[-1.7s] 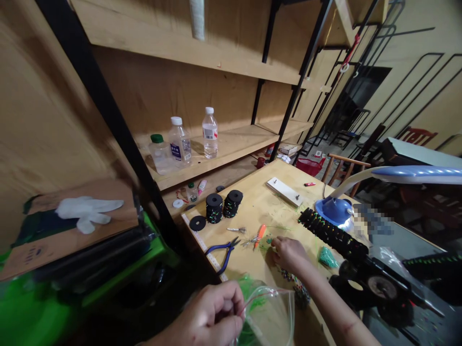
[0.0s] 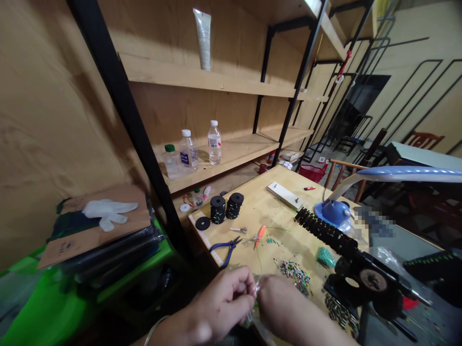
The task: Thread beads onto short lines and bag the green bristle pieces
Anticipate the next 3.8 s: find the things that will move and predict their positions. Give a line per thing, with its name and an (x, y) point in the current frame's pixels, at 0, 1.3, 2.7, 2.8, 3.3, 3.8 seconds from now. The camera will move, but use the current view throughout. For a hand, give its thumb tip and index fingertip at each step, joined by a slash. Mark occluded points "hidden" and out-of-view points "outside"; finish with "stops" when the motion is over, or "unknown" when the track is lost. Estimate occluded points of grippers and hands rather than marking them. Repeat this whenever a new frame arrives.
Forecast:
clear zip bag of green bristles: (254, 312) (259, 287) stops
left hand: (260, 304)/(251, 299) (236, 306)/(234, 305) (237, 311)/(234, 309) stops
right hand: (265, 306)/(259, 313) (261, 225)/(259, 227) (268, 239)/(269, 241) (268, 236)/(270, 241) (273, 239)/(265, 240) (272, 235)/(269, 239)

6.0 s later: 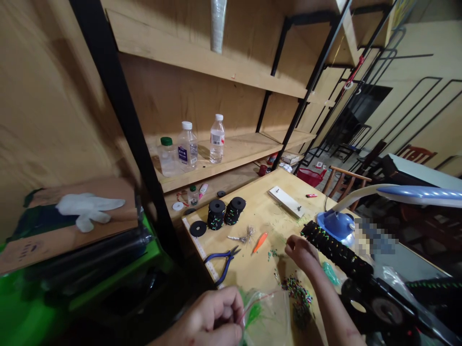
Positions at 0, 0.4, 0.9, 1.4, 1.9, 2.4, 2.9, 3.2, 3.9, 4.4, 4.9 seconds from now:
clear zip bag of green bristles: (266, 317) (265, 330) (259, 334) outside (266, 330) (262, 324) (258, 319) (261, 322) (240, 335) outside outside
thin green bristle pieces: hidden (290, 266) (264, 318) hidden hidden hidden hidden hidden hidden hidden hidden
left hand: (243, 334)/(240, 330) (252, 330)/(245, 323) (257, 327)/(250, 320) (267, 344)/(252, 339) (261, 334)/(242, 330) unknown
right hand: (288, 246)/(288, 248) (294, 257)/(295, 264) (285, 317)/(279, 327) (253, 332)/(250, 338) (302, 272)/(303, 263) unknown

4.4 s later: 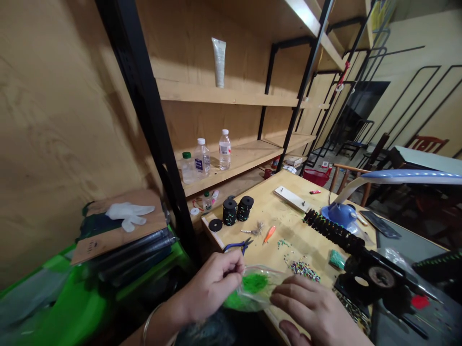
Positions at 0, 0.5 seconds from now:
clear zip bag of green bristles: (253, 289) (261, 314)
left hand: (242, 276)/(239, 280) (259, 283)/(250, 282)
right hand: (281, 309)/(267, 301) (280, 291)/(281, 300)

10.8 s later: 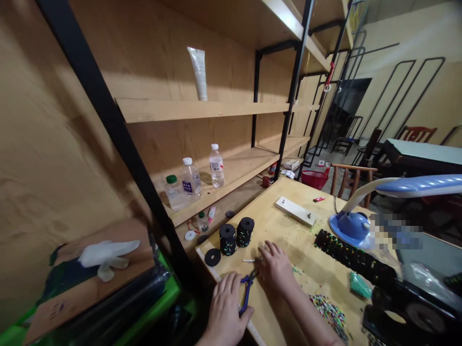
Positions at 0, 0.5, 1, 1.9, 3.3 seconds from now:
blue-handled pliers: (247, 285) (247, 285) (256, 320) outside outside
small silver metal tool: (251, 260) (263, 248) (308, 270) outside hidden
left hand: (244, 308)/(241, 276) (244, 296)/(244, 279) (250, 287)/(248, 296) outside (280, 258)/(275, 255)
right hand: (263, 262)/(259, 250) (270, 253)/(267, 257) (306, 280)/(302, 282) outside outside

